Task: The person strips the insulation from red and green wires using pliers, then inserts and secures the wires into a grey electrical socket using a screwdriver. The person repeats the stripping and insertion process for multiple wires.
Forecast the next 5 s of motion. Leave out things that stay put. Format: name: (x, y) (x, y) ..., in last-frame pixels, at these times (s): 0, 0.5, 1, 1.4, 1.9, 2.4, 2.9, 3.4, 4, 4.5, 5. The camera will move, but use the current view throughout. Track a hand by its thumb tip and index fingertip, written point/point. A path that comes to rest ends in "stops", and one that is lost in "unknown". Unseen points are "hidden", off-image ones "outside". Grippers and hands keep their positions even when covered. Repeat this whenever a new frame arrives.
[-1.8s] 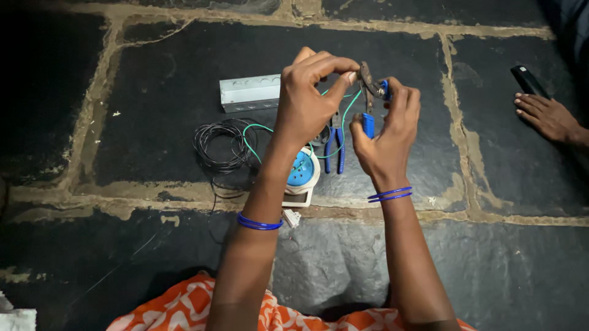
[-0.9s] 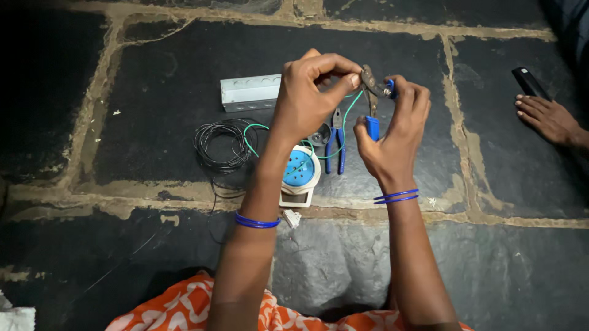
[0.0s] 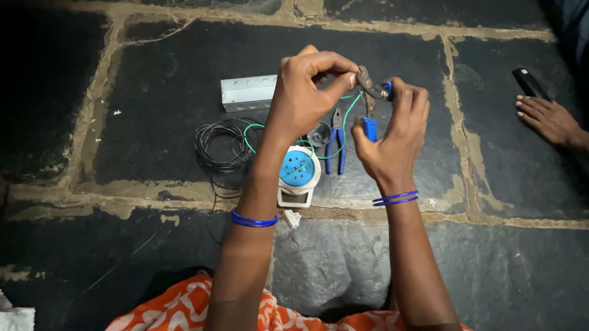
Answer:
blue-handled wire stripper: (372, 96) (372, 95) (371, 95) (368, 94) (363, 92) (362, 94) (389, 85) (403, 83) (415, 85) (398, 89) (409, 78)
red wire: hidden hidden hidden hidden hidden hidden (322, 64) (274, 113) (293, 99) (328, 145) (331, 75)
left hand: (353, 76)/(355, 68) (353, 74)/(353, 68) (352, 74)/(353, 66) (350, 73)/(351, 67) (343, 70)/(345, 63) (345, 69)/(345, 61) (345, 57)/(344, 54) (369, 77)/(358, 72) (378, 87)/(364, 85) (354, 65)/(356, 59) (366, 89)/(386, 53)
right hand: (361, 121)/(390, 84) (363, 119)/(390, 83) (362, 121)/(387, 83) (358, 119)/(384, 80) (360, 116)/(378, 82) (360, 114)/(372, 88) (370, 107)/(399, 71) (378, 99)/(388, 81) (381, 94)/(390, 84) (375, 105)/(386, 86) (382, 92)/(383, 86)

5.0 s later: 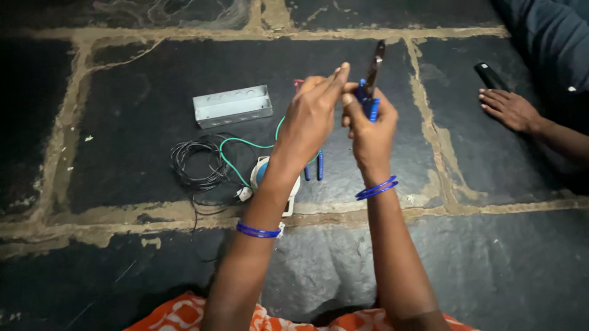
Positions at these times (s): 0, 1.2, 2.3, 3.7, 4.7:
blue-handled wire stripper: (371, 82) (390, 82) (356, 93) (358, 92) (353, 96)
red wire: (298, 84) (287, 94) hidden hidden (313, 79)
left hand: (332, 95)/(347, 60) (350, 100)/(360, 77) (335, 69)/(336, 66) (336, 74)/(336, 71) (331, 71)/(332, 67)
right hand: (348, 97)/(349, 91) (366, 84)/(361, 88) (345, 112)/(364, 84) (352, 108)/(373, 78) (352, 106)/(366, 89)

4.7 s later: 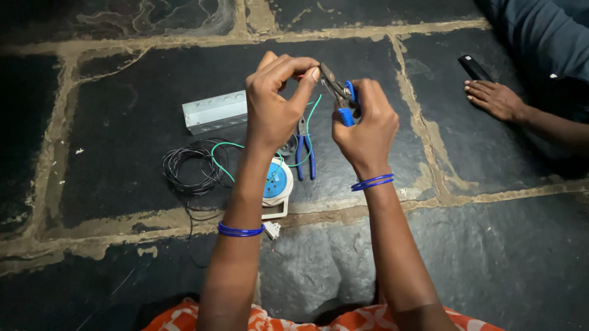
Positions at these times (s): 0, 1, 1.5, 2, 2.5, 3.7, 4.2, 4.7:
blue-handled wire stripper: (340, 94) (343, 91) (381, 86) (402, 165) (412, 166) (408, 169) stops
red wire: (297, 78) (300, 76) (294, 80) (296, 124) (297, 164) (306, 120) (378, 81) (308, 115)
left hand: (315, 70)/(315, 66) (318, 67)/(318, 64) (317, 65)/(317, 63) (308, 65)/(311, 72) (330, 73)/(336, 75) (317, 70)/(320, 68) (322, 65)/(323, 64) (301, 64)/(309, 66)
right hand: (339, 103)/(351, 86) (343, 96)/(353, 86) (365, 95)/(384, 88) (392, 166)/(421, 168) (390, 163)/(417, 161) (326, 78)/(323, 87) (329, 75)/(329, 79) (317, 76)/(317, 82)

